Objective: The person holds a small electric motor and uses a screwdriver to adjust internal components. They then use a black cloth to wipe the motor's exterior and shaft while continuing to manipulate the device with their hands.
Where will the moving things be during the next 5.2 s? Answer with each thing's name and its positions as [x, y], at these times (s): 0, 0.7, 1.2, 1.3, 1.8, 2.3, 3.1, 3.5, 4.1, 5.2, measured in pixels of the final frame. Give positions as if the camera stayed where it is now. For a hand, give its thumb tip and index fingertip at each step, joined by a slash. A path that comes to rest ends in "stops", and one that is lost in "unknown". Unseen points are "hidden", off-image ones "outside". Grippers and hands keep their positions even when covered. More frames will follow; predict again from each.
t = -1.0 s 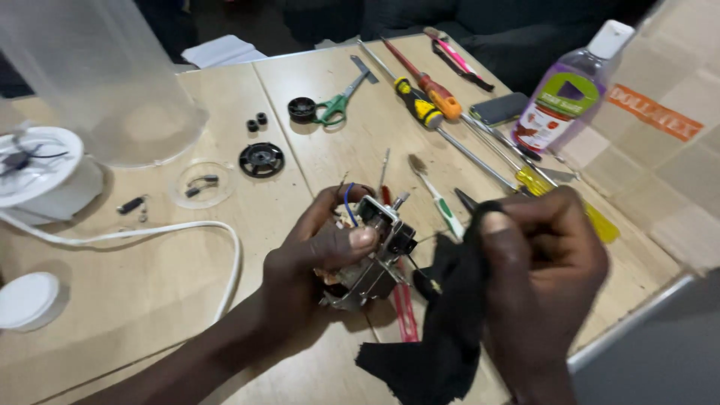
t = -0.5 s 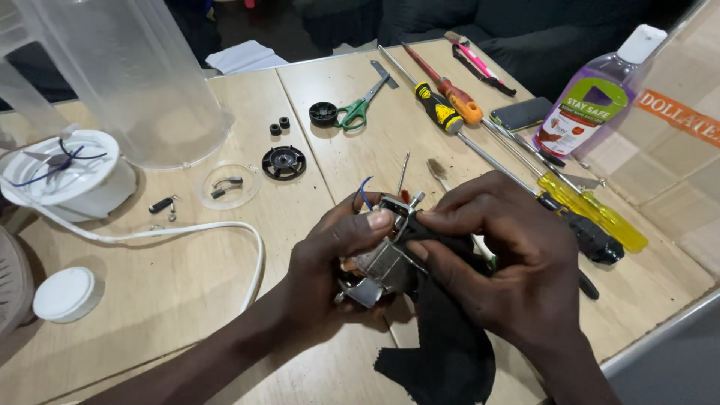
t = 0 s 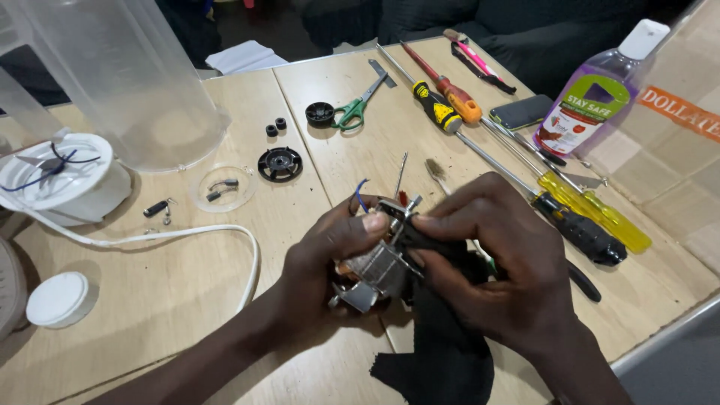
small metal electric motor: [377, 259] [377, 268] [377, 264] [379, 263] [385, 249] [384, 251] [391, 248] [393, 254] [399, 250] [400, 256]
black cloth: [446, 340] [449, 338] [450, 337] [449, 336] [451, 325] [450, 343] [450, 343] [450, 346] [451, 344] [442, 360]
left hand: [381, 220]/[407, 215] [371, 233]/[412, 217] [372, 236]/[411, 213] [374, 237]/[407, 208] [378, 222]/[397, 266] [374, 189]/[416, 281] [393, 195]/[425, 264] [399, 201]/[416, 259] [405, 197]/[416, 268] [399, 199]/[412, 263]
right hand: [413, 248]/[421, 225] [461, 234]/[474, 244] [446, 231]/[462, 243] [444, 231]/[457, 243] [455, 214]/[469, 223] [442, 235]/[443, 224] [435, 237]/[437, 220] [440, 231]/[444, 222] [448, 244]/[435, 237] [452, 275]/[429, 244]

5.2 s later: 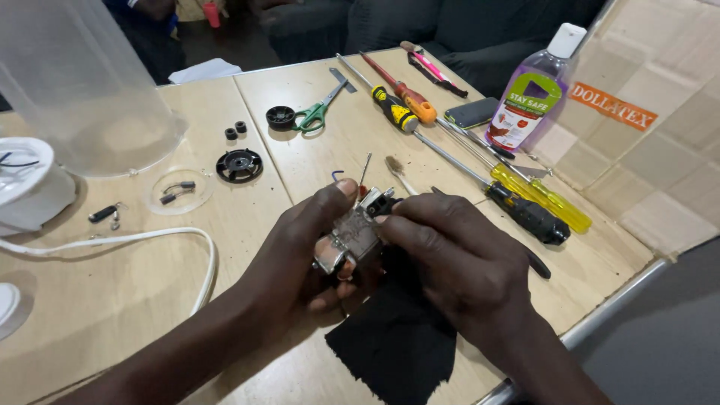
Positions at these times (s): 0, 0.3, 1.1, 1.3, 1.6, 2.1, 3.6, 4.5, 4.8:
small metal electric motor: [356, 236] [355, 254] [378, 252] [369, 248] [380, 264] [377, 261] [375, 253] [383, 251] [382, 252]
black cloth: [398, 332] [408, 309] [425, 318] [416, 317] [425, 319] [423, 291] [424, 297] [435, 297] [440, 304]
left hand: [353, 179]/[368, 243] [350, 214]/[345, 229] [412, 303]/[364, 192] [410, 299]/[377, 206] [406, 313]/[387, 225] [403, 309]/[405, 208] [380, 295]/[393, 210] [369, 288]/[377, 205] [422, 296]/[377, 219]
right hand: [404, 247]/[383, 221] [445, 186]/[437, 180] [439, 208]/[445, 198] [411, 240]/[412, 226] [398, 212]/[402, 215] [399, 231]/[386, 230] [445, 178]/[448, 175] [404, 220]/[402, 220] [416, 218]/[414, 220]

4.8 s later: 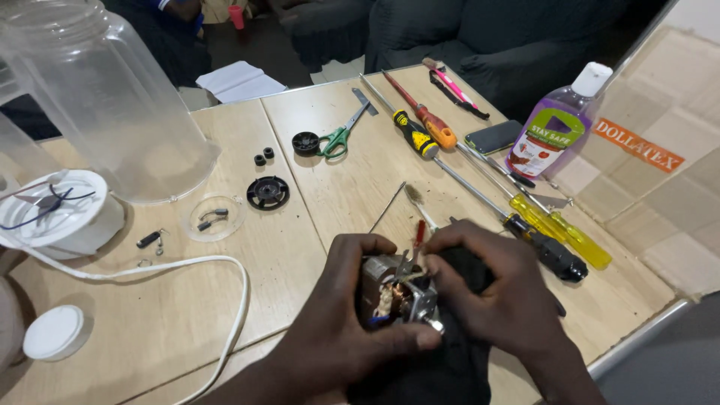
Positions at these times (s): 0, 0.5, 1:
small metal electric motor: [397, 292] [376, 283] [359, 276]
black cloth: [450, 343] [417, 375] [446, 357]
left hand: [433, 340]/[393, 257] [358, 311]/[396, 243] [382, 296]/[386, 246]
right hand: [429, 260]/[427, 260] [421, 328]/[423, 334] [489, 275]/[492, 252]

